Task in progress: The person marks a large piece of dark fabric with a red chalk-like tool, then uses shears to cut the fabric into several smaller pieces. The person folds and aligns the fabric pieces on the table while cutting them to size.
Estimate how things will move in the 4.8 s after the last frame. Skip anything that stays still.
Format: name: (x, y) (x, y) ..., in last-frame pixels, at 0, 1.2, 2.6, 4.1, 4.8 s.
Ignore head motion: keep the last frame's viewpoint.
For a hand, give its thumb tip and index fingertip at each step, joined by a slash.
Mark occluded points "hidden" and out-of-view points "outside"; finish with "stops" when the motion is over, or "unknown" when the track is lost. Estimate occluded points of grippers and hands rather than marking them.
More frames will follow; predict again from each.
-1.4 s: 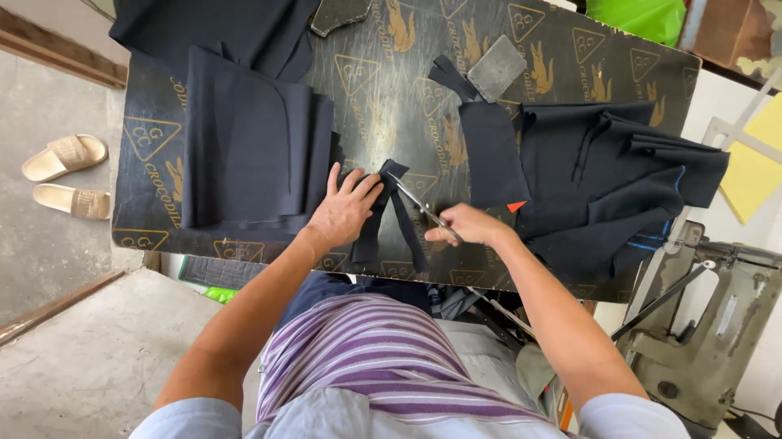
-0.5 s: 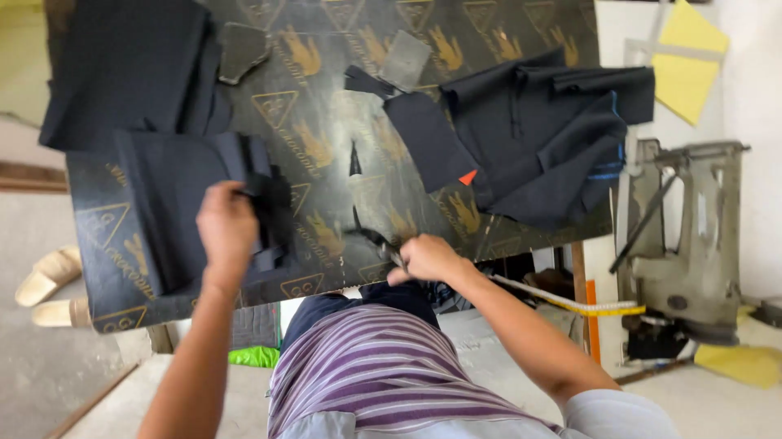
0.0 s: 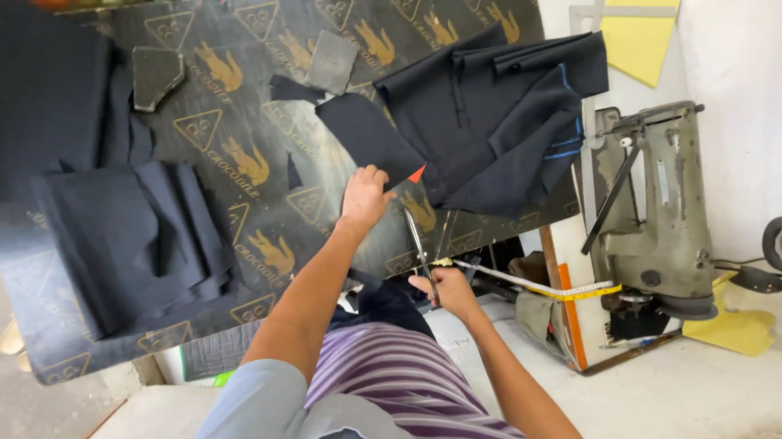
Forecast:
metal shears: (423, 256) (424, 244) (428, 266) (392, 233) (381, 220)
curved dark fabric piece: (369, 138) (333, 223) (227, 166) stops
dark fabric panel: hidden (359, 151) (369, 204) (368, 210) (362, 206)
left hand: (393, 199)/(384, 182) (328, 217)/(314, 217) (377, 244)/(351, 207) stops
right hand: (410, 283)/(433, 296) (418, 269)/(433, 278) (424, 289)/(444, 295) (384, 260)/(410, 266) (381, 250)/(394, 252)

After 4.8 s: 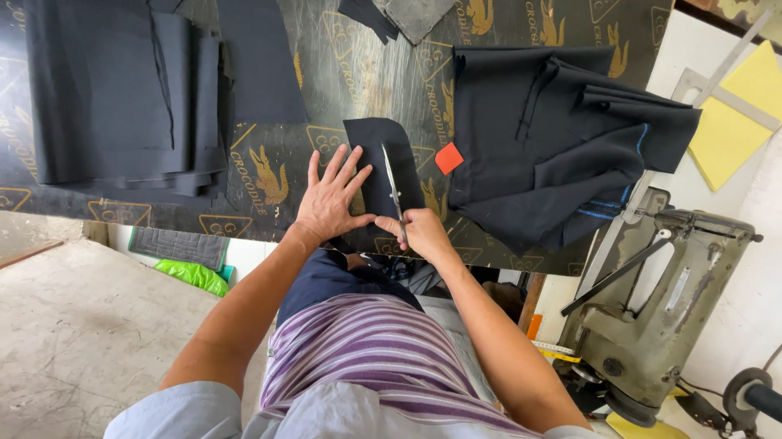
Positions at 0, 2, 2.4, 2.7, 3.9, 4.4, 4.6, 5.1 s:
metal shears: (396, 198) (491, 186) stops
curved dark fabric piece: (263, 63) (263, 63) (263, 63) (263, 63) (263, 63) (263, 63) (263, 63) (336, 155)
dark fabric panel: (381, 171) (222, 270) (358, 186) (359, 180) (443, 179) (328, 137) (336, 151) (386, 209)
right hand: (382, 227)/(393, 236) (430, 212)/(440, 213) (381, 224)/(395, 224) (364, 221)/(373, 224) (426, 224)/(423, 228) (329, 196)/(327, 208) (361, 206)/(359, 212) (369, 195)/(368, 192)

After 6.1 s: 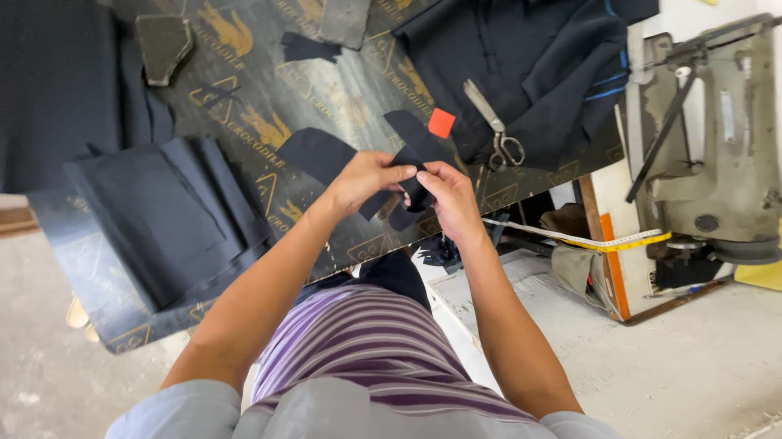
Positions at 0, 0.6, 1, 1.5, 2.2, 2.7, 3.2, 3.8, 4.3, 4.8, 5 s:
metal shears: (496, 126) (496, 126) (496, 126) (496, 126) (496, 126) (496, 127) (501, 127) (480, 150) (408, 252) (406, 263) (412, 267)
dark fabric panel: (409, 185) (340, 177) (337, 176) (337, 176) (339, 176) (333, 172) (334, 165) (333, 166) (329, 183) stops
left hand: (414, 168)/(409, 168) (295, 148)/(288, 145) (292, 148)/(287, 149) (293, 149)/(287, 150) (295, 149)/(286, 149) (288, 125)/(268, 110) (368, 207)/(344, 189) (372, 214)/(354, 194) (353, 229)/(337, 206) (347, 225)/(332, 201) (343, 217)/(321, 190)
right hand: (415, 178)/(413, 171) (373, 204)/(375, 214) (374, 205)/(376, 212) (373, 206)/(374, 213) (372, 207)/(375, 214) (491, 169)/(498, 154) (507, 162)/(511, 150) (479, 185)/(479, 188) (421, 282)/(420, 294) (419, 301)/(428, 309) (415, 303)/(428, 309)

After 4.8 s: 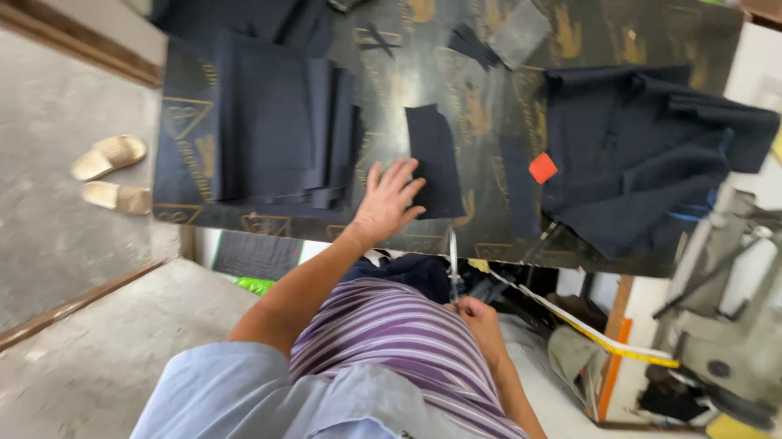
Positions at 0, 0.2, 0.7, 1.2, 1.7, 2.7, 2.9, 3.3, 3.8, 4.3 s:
metal shears: (453, 271) (455, 277) (464, 261) (466, 260) (469, 263) (453, 246) (451, 248) (451, 245) (448, 231) (445, 225)
left hand: (422, 211)/(421, 183) (421, 202)/(418, 170) (426, 219)/(421, 190) (426, 216)/(417, 216) (435, 165)/(439, 136) (433, 215)/(431, 157) (432, 216)/(430, 157) stops
right hand: (453, 310)/(460, 321) (446, 310)/(454, 322) (448, 284)/(457, 299) (451, 283)/(459, 300) (451, 288)/(468, 307) (430, 277)/(442, 286) (431, 278)/(443, 289) (427, 270)/(443, 285) (425, 253)/(442, 272) (425, 251)/(439, 271)

